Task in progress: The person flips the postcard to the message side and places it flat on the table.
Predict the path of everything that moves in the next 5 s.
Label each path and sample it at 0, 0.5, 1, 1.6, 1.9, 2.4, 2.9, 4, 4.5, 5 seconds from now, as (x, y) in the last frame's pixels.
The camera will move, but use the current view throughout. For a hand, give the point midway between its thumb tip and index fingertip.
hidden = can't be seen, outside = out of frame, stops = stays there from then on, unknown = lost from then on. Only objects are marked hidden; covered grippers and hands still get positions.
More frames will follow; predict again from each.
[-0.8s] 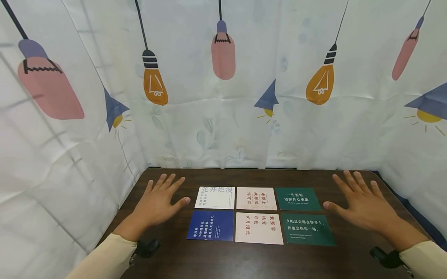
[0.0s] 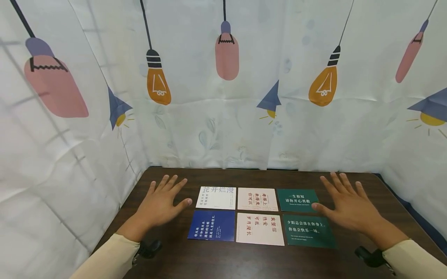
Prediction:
right hand: (314, 192) (309, 192) (305, 195) (298, 199) (295, 201) unknown

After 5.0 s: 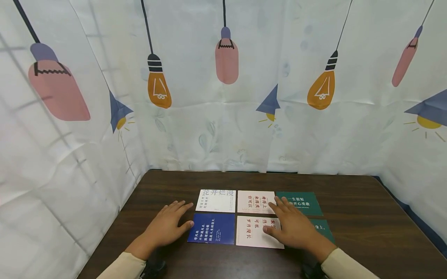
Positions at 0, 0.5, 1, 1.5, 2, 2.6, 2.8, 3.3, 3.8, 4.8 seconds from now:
right hand: (261, 218) (254, 220) (248, 221) (243, 223) (236, 224) (229, 226) (228, 226) stops

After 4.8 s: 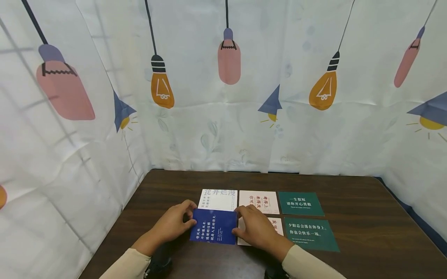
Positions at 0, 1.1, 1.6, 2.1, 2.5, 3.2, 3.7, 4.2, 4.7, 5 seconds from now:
blue postcard with a white back: (214, 226) (213, 219) (212, 217) (211, 218) (212, 219) (213, 221) (212, 226) stops
left hand: (188, 218) (183, 219) (183, 217) (182, 219) (181, 223) (187, 224) (187, 230) stops
right hand: (227, 224) (228, 225) (227, 224) (227, 223) (228, 225) (225, 228) (223, 233) (222, 236) stops

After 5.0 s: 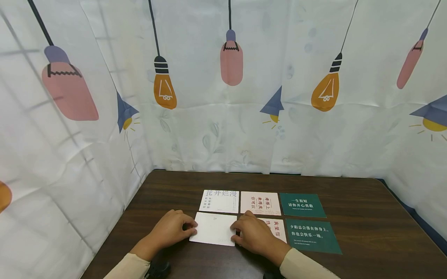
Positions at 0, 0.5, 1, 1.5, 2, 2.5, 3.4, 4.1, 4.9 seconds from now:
left hand: (188, 233) (187, 235) (190, 232) (196, 231) (202, 228) (207, 227) (216, 228) (223, 229) (231, 229)
right hand: (224, 238) (224, 238) (227, 233) (234, 229) (239, 228) (244, 227) (254, 228) (260, 229) (268, 231)

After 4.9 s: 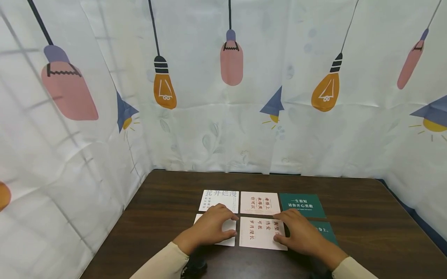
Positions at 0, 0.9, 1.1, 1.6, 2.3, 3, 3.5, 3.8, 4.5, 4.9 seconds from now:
pale pink postcard with red writing and a white back: (263, 233) (263, 233) (263, 233) (263, 233) (263, 232) (263, 229) (263, 227) stops
left hand: (231, 229) (234, 229) (234, 230) (235, 230) (235, 229) (235, 226) (235, 220) (235, 218) (233, 224) (234, 225)
right hand: (268, 231) (274, 232) (274, 233) (274, 234) (274, 232) (277, 225) (279, 224) (279, 225) (281, 231) (280, 230)

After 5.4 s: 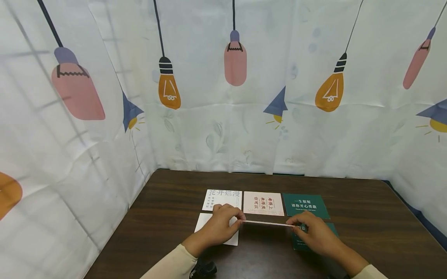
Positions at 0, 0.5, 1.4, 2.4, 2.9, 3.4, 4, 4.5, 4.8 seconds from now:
pale pink postcard with red writing and a white back: (267, 223) (268, 225) (266, 228) (266, 230) stops
left hand: (237, 225) (236, 227) (239, 234) (239, 238) (239, 238) (240, 238) (251, 237) (261, 239) (265, 241)
right hand: (284, 229) (284, 232) (280, 235) (280, 243) (279, 243) (280, 242) (289, 238) (295, 238) (299, 237)

